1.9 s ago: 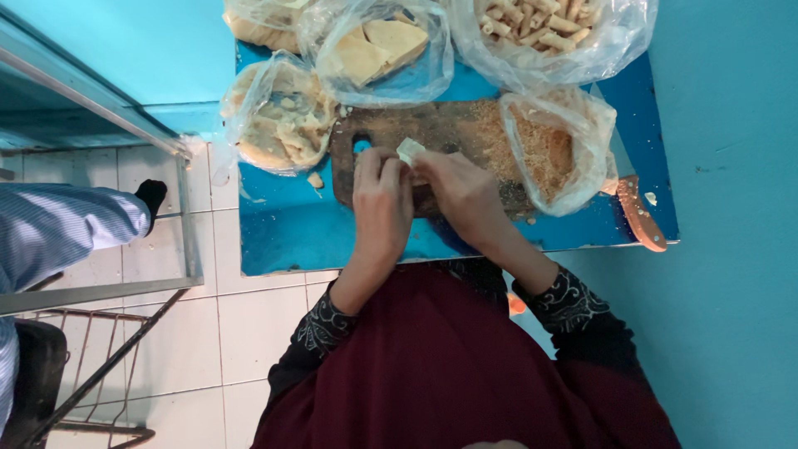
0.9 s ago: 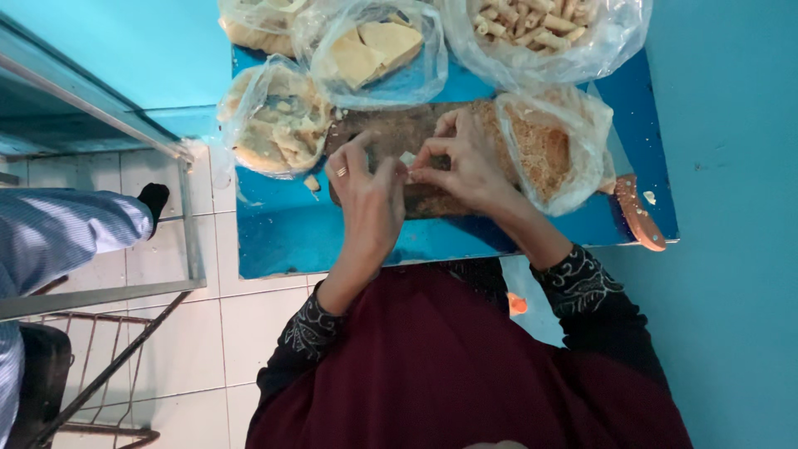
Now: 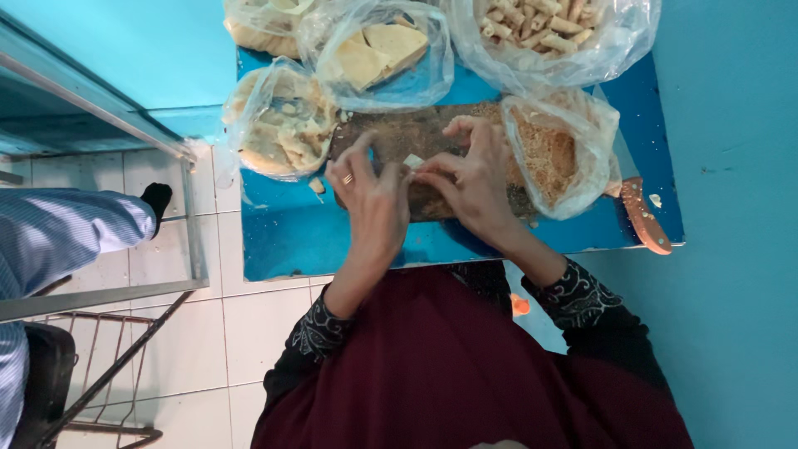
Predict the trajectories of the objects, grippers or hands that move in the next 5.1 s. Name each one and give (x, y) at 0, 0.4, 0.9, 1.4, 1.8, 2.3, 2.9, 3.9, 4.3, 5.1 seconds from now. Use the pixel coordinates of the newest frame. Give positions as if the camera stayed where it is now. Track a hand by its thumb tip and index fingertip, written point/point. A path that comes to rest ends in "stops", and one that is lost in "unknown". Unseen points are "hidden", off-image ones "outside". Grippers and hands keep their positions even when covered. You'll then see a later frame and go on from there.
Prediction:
small pale pastry wrapper: (413, 163) (411, 162) (419, 146) (415, 176) (462, 122) hidden hidden hidden hidden hidden
stack of pale pastry wrappers: (395, 44) (395, 44) (395, 44) (395, 44) (395, 44) (386, 48) (383, 49) (489, 129) (505, 124) (417, 175)
left hand: (409, 175)/(403, 166) (394, 165)/(391, 152) (351, 178)/(330, 150) (401, 182)/(404, 163) (415, 192)/(398, 155) (385, 192)/(368, 164) (388, 193)/(374, 170) (311, 106)/(310, 93) (324, 173)/(320, 159) (405, 186)/(414, 164)
right hand: (418, 179)/(424, 169) (418, 162)/(424, 157) (417, 122)/(428, 111) (425, 178)/(414, 152) (464, 133)/(458, 104) (409, 63)/(393, 48) (393, 36)/(382, 16) (492, 152)/(491, 141) (495, 157)/(497, 151) (441, 203)/(440, 165)

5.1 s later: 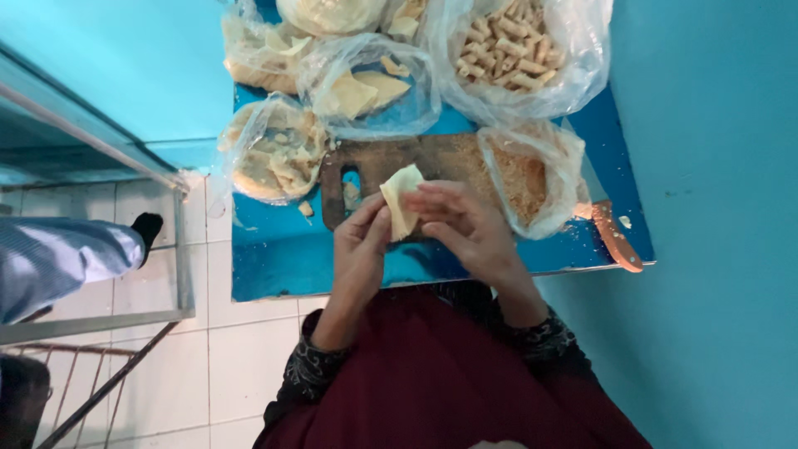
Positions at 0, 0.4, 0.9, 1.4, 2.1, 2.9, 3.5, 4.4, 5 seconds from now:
stack of pale pastry wrappers: (401, 200) (409, 208) (414, 215) (412, 216) (413, 222) (352, 226) (382, 228) (343, 233) (367, 234)
thin triangular pastry wrapper: hidden hidden hidden hidden (423, 229) (406, 192) (419, 186) stops
thin triangular pastry wrapper: hidden hidden hidden hidden hidden hidden (409, 224) (413, 202) (413, 199)
left hand: (391, 211)/(399, 191) (401, 227)/(397, 207) (411, 229)/(408, 212) (410, 236)/(412, 216) (419, 244)/(416, 225) (354, 241)/(348, 222) (389, 243)/(384, 226) (349, 244)/(337, 227) (376, 250)/(368, 237)
right hand: (425, 225)/(422, 190) (425, 222)/(425, 205) (441, 217)/(438, 206) (425, 240)/(428, 225) (434, 243)/(434, 234) (410, 225)/(412, 192) (423, 235)/(419, 226) (418, 227)/(415, 216) (427, 227)/(424, 220)

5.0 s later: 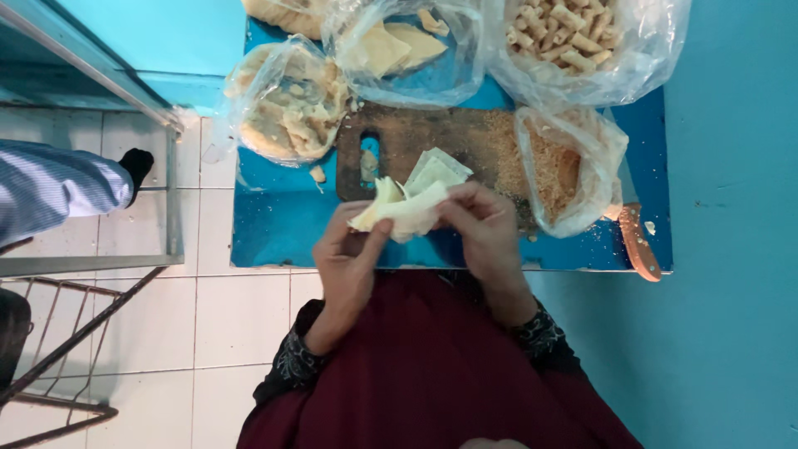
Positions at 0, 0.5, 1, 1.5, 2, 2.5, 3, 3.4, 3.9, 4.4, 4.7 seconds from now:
stack of pale pastry wrappers: (379, 207) (329, 214) (316, 216) stops
thin triangular pastry wrapper: (420, 208) (474, 174) (439, 183) (449, 189) (450, 185) (445, 184) stops
left hand: (385, 224)/(378, 209) (315, 225)/(303, 203) (397, 225)/(402, 198) (437, 225)/(440, 204) (439, 230)/(443, 203) (437, 229)/(437, 204) (439, 231)/(430, 209) stops
right hand: (441, 206)/(439, 199) (479, 192)/(486, 185) (437, 221)/(437, 202) (419, 132)/(374, 112) (336, 96)/(318, 95) (469, 138)/(421, 141) (468, 195)/(432, 167) (478, 166)/(428, 155) (469, 177)/(426, 163) (460, 200)/(428, 177) (476, 164)/(434, 143)

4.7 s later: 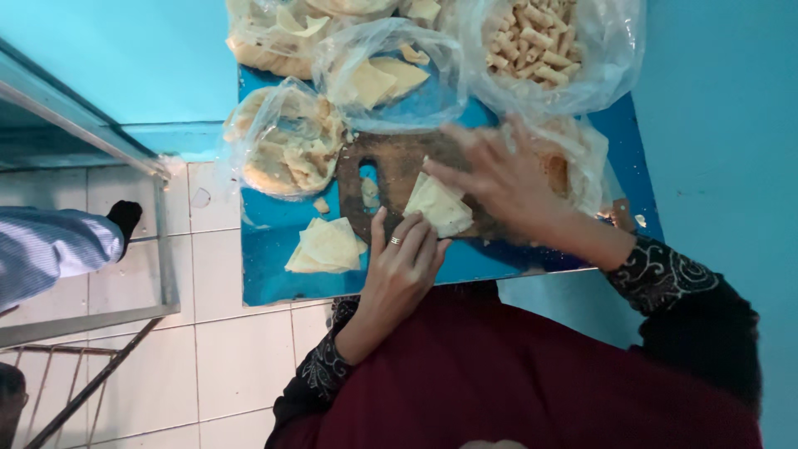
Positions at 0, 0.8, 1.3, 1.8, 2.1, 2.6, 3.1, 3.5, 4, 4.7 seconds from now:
left hand: (446, 244)/(433, 229) (448, 242)/(432, 227) (448, 244)/(433, 231) (443, 243)/(430, 231) (433, 245)/(426, 233) (410, 248)/(401, 237) (393, 238)/(380, 227) (401, 230)/(394, 228) (406, 231)/(402, 231) (418, 228)/(417, 217)
right hand: (468, 179)/(426, 164) (501, 148)/(442, 144) (479, 166)/(434, 163) (381, 149)/(338, 127) (416, 151)/(400, 139) (575, 199)/(564, 161) (555, 214)/(552, 183) (514, 203)/(537, 180) (459, 219)/(464, 192) (455, 231)/(471, 198)

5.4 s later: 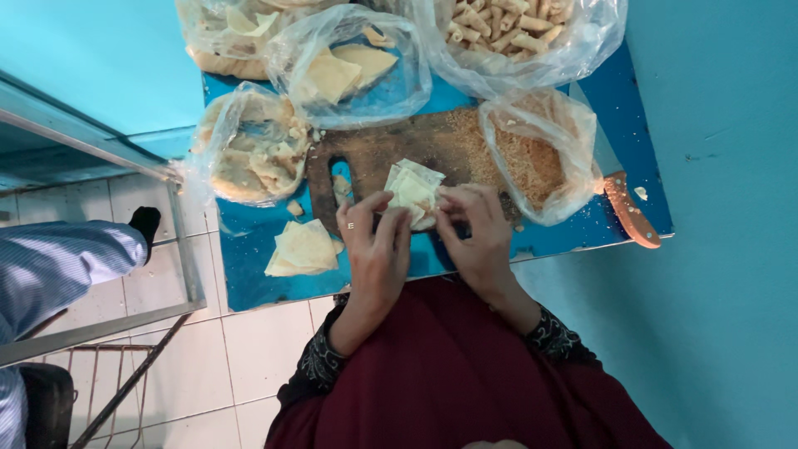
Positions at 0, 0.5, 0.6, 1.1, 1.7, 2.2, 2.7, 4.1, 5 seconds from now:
thin triangular pastry wrapper: (415, 197) (413, 194) (411, 188) (404, 187) (407, 175) (408, 172) (406, 163) hidden hidden
left hand: (408, 219)/(403, 211) (404, 227)/(401, 216) (403, 217)/(401, 210) (403, 204)/(397, 201) (403, 190)/(397, 183) (397, 186)/(397, 175) (375, 198)/(377, 184) (392, 207)/(383, 208) (397, 208)/(390, 206)
right hand: (435, 210)/(443, 188) (425, 231)/(429, 193) (421, 227)/(423, 191) (417, 197)/(419, 173) (415, 195)/(416, 184) (412, 192)/(415, 178) (411, 142)/(419, 129) (552, 185)/(549, 167) (432, 202)/(429, 180)

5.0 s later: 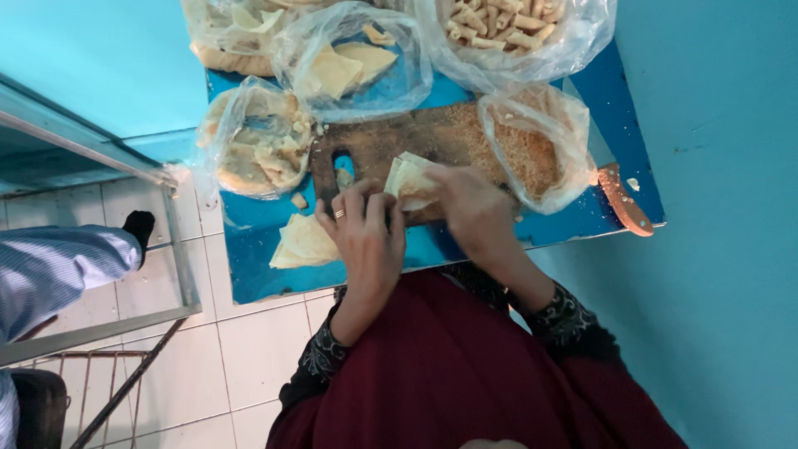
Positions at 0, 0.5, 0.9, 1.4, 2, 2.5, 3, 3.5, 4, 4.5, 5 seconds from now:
thin triangular pastry wrapper: (413, 181) (415, 182) (415, 181) (410, 176) (407, 167) (407, 163) (407, 159) (406, 156) (398, 151) (456, 109) hidden
left hand: (397, 203)/(390, 201) (395, 198)/(394, 188) (403, 196)/(398, 180) (404, 197)/(400, 191) (399, 183)/(391, 178) (395, 180)/(389, 169) (400, 174)/(396, 167) (393, 171)/(393, 162) (389, 186)/(377, 176) (391, 188)/(381, 181) (390, 193)/(386, 188)
right hand: (433, 195)/(429, 174) (440, 191)/(447, 162) (436, 194)/(450, 159) (424, 192)/(431, 173) (415, 183)/(423, 173) (412, 183)/(418, 172) (410, 179)/(414, 164) (410, 172)/(413, 159) (403, 132)/(410, 120) (460, 118)/(463, 100) (548, 124)/(551, 98)

